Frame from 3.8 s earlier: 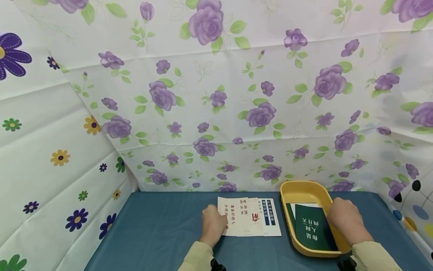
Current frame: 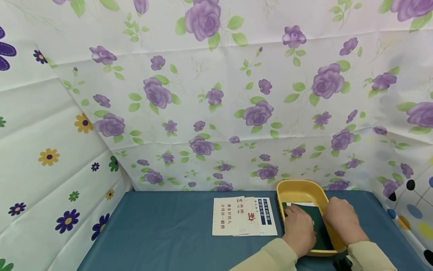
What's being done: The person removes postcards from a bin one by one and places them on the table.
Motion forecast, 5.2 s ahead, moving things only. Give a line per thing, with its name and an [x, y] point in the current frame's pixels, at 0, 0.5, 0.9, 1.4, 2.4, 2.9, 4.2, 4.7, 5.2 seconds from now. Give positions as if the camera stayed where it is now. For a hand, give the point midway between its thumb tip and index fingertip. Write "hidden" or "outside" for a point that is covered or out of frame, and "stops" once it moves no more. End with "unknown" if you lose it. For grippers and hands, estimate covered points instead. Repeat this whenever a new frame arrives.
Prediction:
green postcard with white text: [318, 225] [316, 223] [315, 222] [313, 222] [292, 203] [266, 190] [213, 201] [217, 210] [218, 214]
left hand: [302, 218] [303, 222] [300, 219] [297, 213] [283, 191] [257, 181] [206, 193] [210, 203] [208, 205]

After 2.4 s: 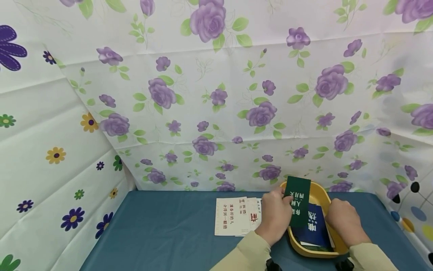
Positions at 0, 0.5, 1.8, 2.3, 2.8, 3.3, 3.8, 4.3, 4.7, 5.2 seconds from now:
green postcard with white text: [296, 202] [271, 189] [217, 200] [221, 210] [222, 214] stops
left hand: [286, 192] [260, 182] [209, 193] [213, 203] [211, 205] [211, 207] [211, 210] [212, 208] [225, 192] [259, 188]

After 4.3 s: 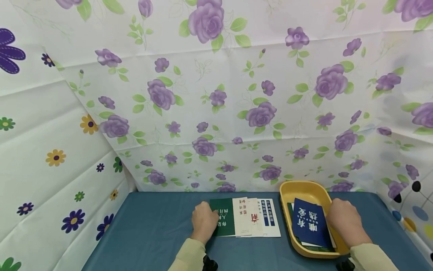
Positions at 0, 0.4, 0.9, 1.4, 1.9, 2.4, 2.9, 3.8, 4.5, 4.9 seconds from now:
blue postcard reading 唯有热爱: [311, 223] [311, 223] [311, 223] [311, 223] [311, 223] [314, 215] [315, 216] [316, 221] [316, 218] [302, 206]
left hand: [213, 209] [226, 192] [259, 189] [290, 198] [308, 212] [308, 218] [307, 223] [301, 214] [301, 210] [289, 203]

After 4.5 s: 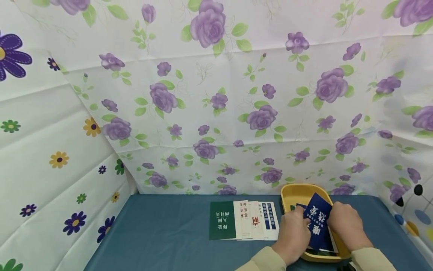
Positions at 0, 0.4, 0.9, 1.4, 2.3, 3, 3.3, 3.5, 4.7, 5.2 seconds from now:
blue postcard reading 唯有热爱: [317, 221] [303, 208] [277, 199] [252, 191] [213, 206] [215, 216] [213, 219] stops
left hand: [303, 213] [290, 206] [265, 194] [240, 187] [203, 202] [204, 213] [203, 216] [203, 216] [204, 220] [205, 207]

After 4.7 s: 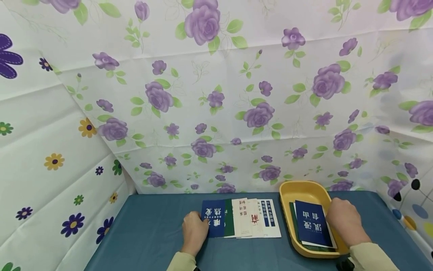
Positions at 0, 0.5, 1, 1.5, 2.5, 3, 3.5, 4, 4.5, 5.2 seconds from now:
left hand: [203, 218] [203, 206] [226, 188] [256, 185] [310, 213] [310, 219] [309, 222] [305, 221] [303, 218] [302, 212]

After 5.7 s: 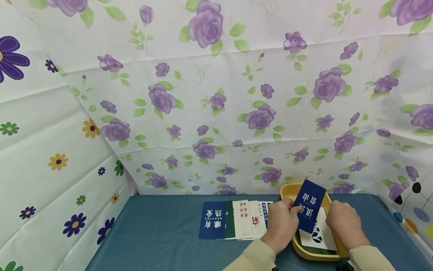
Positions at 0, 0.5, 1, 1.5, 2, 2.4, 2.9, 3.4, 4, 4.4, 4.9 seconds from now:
blue postcard reading 浪漫自由: [308, 205] [288, 190] [256, 185] [228, 188] [211, 204] [205, 214] [206, 216] [206, 218] [206, 219] [206, 219] [212, 234]
left hand: [295, 203] [275, 191] [245, 187] [219, 189] [202, 203] [195, 211] [196, 214] [196, 216] [197, 217] [195, 214] [209, 194]

